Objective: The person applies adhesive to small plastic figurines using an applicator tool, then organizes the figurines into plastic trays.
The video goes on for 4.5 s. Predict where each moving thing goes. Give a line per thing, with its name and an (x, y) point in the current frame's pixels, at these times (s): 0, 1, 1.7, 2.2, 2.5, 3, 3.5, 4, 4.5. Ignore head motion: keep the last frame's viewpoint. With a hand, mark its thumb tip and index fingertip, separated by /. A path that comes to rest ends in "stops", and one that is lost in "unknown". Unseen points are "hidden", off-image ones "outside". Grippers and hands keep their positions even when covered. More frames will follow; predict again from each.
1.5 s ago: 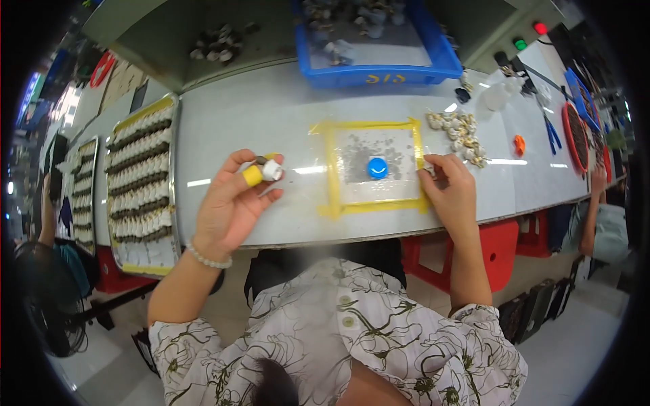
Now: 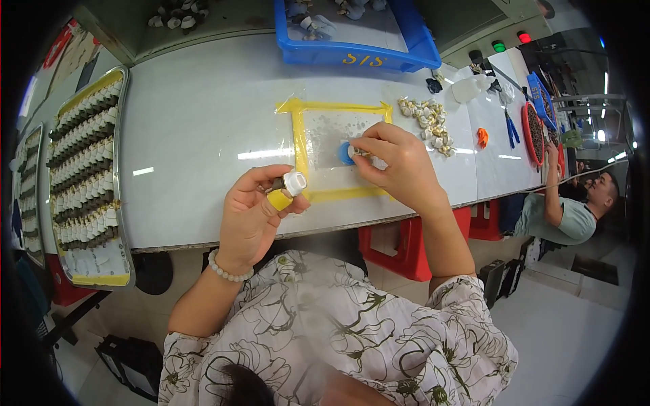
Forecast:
white and brown figurine body: (290, 184) (304, 188) (309, 192) (187, 178) stops
white and gold figurine top: (356, 151) (343, 171) (320, 187) hidden hidden hidden hidden hidden hidden
white and brown figurine body: hidden hidden hidden hidden hidden (180, 22) (194, 30) (266, 182) (320, 179)
white and gold figurine top: hidden hidden hidden (440, 145) (448, 151) (402, 164) (384, 161) (356, 152) (356, 148)
left hand: (279, 195)/(285, 166) (288, 199)/(294, 173) (294, 201)/(301, 182) (181, 197)/(179, 178) (159, 134)/(151, 103) (194, 26)/(188, 19) (187, 32)/(191, 24) (257, 193)/(258, 162) (303, 191)/(309, 170)
right hand: (363, 157)/(358, 144) (351, 177)/(343, 156) (328, 196)/(317, 175) (443, 151)/(443, 140) (438, 152)/(440, 141) (406, 171)/(403, 157) (388, 167)/(386, 151) (362, 158)/(356, 145) (363, 154)/(356, 139)

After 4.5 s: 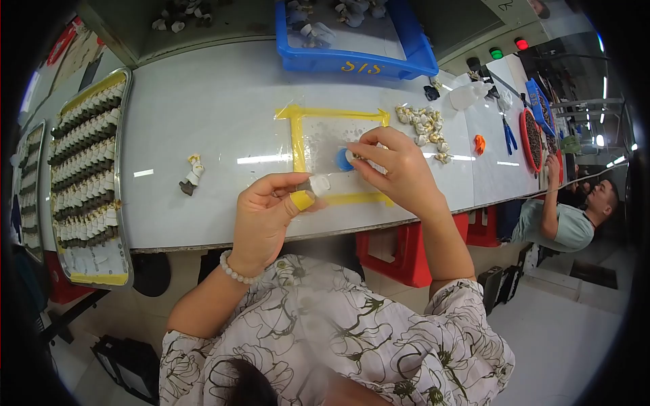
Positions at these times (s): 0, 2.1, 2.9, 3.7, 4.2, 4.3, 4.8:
white and brown figurine body: (317, 185) (207, 184) stops
white and brown figurine body: hidden hidden hidden (297, 186) (320, 187) (321, 187) (322, 193)
white and gold figurine top: hidden (413, 164) (396, 173) (351, 160) (350, 158) (353, 163) (334, 190)
left hand: (300, 196)/(306, 176) (213, 204)/(195, 177) (210, 21)/(198, 16) (280, 198)/(287, 174) (306, 198)/(312, 178) (307, 198)/(312, 178) (309, 200)/(316, 182)
right hand: (360, 160)/(354, 146) (418, 167)/(419, 157) (398, 180)/(401, 165) (357, 165)/(351, 150) (360, 165)/(353, 149) (360, 171)/(354, 153) (342, 198)/(332, 176)

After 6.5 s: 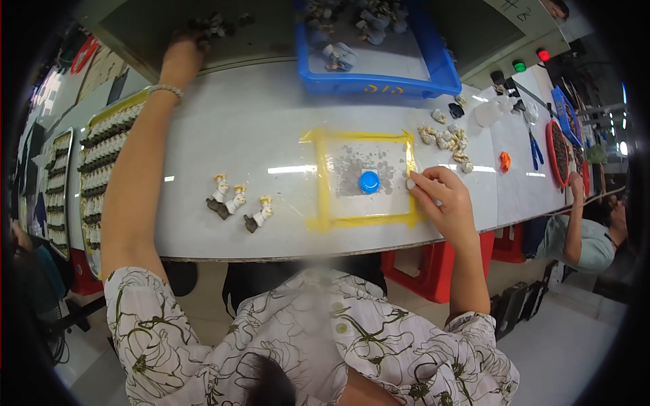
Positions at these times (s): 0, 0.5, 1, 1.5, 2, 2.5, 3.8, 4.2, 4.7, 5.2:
white and brown figurine body: (257, 218) (257, 218) (257, 218) (257, 218) (257, 218) (257, 218) (267, 246) (241, 264) (216, 250) (209, 243)
white and brown figurine body: hidden (194, 45) (263, 189) (341, 213) (343, 213) (349, 218) (309, 230) (298, 230) (293, 229) (289, 230)
white and gold figurine top: (412, 184) (380, 182) (375, 179) (378, 177) (374, 190) (359, 215) hidden hidden hidden hidden
left hand: (199, 45)/(201, 34) (195, 49)/(193, 41) (246, 189)/(263, 169) (326, 221)/(332, 200) (330, 222)/(334, 200) (334, 224)/(341, 209) (256, 246)/(255, 247) (254, 261)/(232, 273) (217, 247)/(205, 257) (217, 246)/(196, 244)
right hand: (417, 191)/(415, 177) (386, 189)/(385, 176) (382, 187)/(377, 174) (385, 184)/(381, 171) (383, 197)/(377, 180) (366, 224)/(358, 204) (332, 233)/(322, 225) (326, 230)/(313, 230) (325, 233)/(305, 228) (320, 234)/(305, 229)

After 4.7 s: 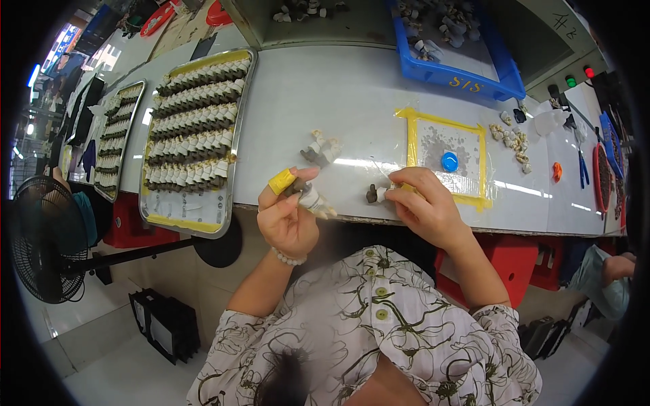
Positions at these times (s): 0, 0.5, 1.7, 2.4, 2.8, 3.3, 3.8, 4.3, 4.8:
white and brown figurine body: (313, 149) (313, 149) (311, 149) (320, 155) (327, 154) (321, 157) (218, 186) (194, 202) hidden
white and brown figurine body: (327, 154) (327, 154) (322, 153) (331, 163) (335, 162) (332, 163) (229, 191) (201, 202) hidden
white and brown figurine body: (308, 196) (301, 187) (339, 173) (341, 171) (347, 173) (343, 173) (245, 195) (213, 201) hidden
white and brown figurine body: (379, 194) (375, 194) (350, 182) (351, 179) (353, 184) (352, 180) (255, 202) (222, 200) hidden
left hand: (305, 196)/(296, 198) (307, 194)/(287, 187) (314, 172)/(315, 151) (331, 188)/(324, 162) (350, 196)/(341, 162) (342, 196)/(336, 164) (258, 219)/(233, 197) (219, 218)/(200, 207) (290, 87)/(267, 51)
right hand: (405, 204)/(393, 192) (400, 204)/(392, 194) (369, 195)/(361, 186) (366, 190)/(358, 180) (370, 190)/(364, 178) (372, 180)/(372, 168) (377, 186)/(378, 179) (375, 181)/(372, 174) (399, 220)/(399, 213)

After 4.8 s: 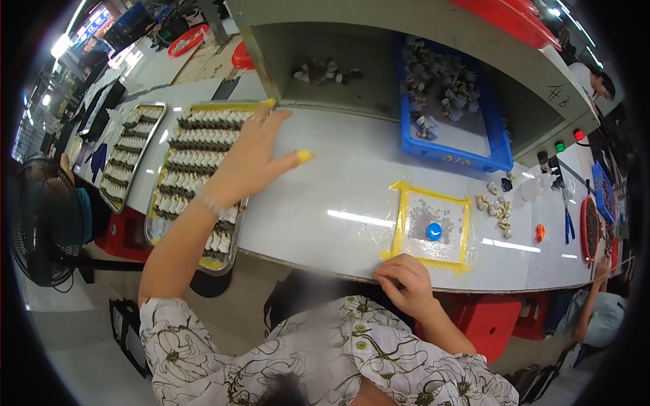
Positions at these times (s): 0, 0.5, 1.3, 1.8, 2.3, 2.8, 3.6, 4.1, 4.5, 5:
white and brown figurine body: hidden hidden (352, 81) (355, 213) (355, 239) (356, 235) (405, 247) (404, 255) (398, 251) (323, 211)
white and gold figurine top: hidden hidden (508, 233) (484, 241) (441, 229) (434, 229) (427, 244) (413, 254) (405, 250) hidden
left hand: (299, 152)/(283, 113) (346, 74)/(336, 62) (357, 88)/(361, 73) (350, 226)/(367, 202) (343, 253)/(361, 228) (348, 244)/(350, 232) (392, 253)/(397, 238) (393, 259)/(400, 246) (379, 254)/(383, 244) (302, 205)/(303, 179)
right hand: (382, 279)/(382, 272) (372, 281)/(372, 273) (504, 236)/(508, 229) (485, 247)/(489, 237) (445, 236)/(446, 223) (437, 236)/(437, 225) (429, 249)/(429, 233) (416, 261)/(415, 245) (434, 253)/(433, 238) (500, 221)/(506, 218)

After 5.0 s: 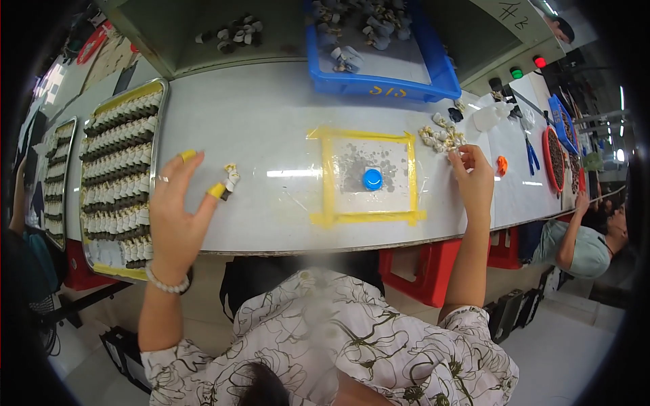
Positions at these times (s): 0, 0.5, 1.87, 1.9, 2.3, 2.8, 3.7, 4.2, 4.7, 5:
white and brown figurine body: hidden (224, 40) (339, 207) (341, 206) (347, 207) (348, 210) (247, 197) (241, 188) stops
white and gold figurine top: (456, 154) (421, 181) (378, 176) (378, 176) (374, 192) (359, 207) hidden hidden hidden hidden
white and brown figurine body: hidden hidden hidden hidden hidden hidden hidden hidden (232, 36) (235, 50)
white and gold figurine top: hidden hidden hidden hidden hidden hidden (437, 158) (426, 172) (414, 175) (381, 177)
left hand: (208, 183)/(201, 152) (229, 50)/(222, 34) (323, 214)/(331, 196) (324, 215)/(332, 196) (331, 215)/(338, 197) (335, 216)/(341, 200) (237, 212)/(230, 191) (225, 97)/(218, 71) (237, 43)/(235, 31) (230, 57)/(232, 41)
right hand: (455, 157)/(462, 153) (426, 189)/(426, 172) (383, 180)/(381, 169) (384, 180)/(381, 168) (378, 199)/(374, 180) (367, 214)/(359, 197) (441, 165)/(440, 153) (426, 180)/(427, 163) (416, 184)/(417, 170) (386, 183)/(383, 168)

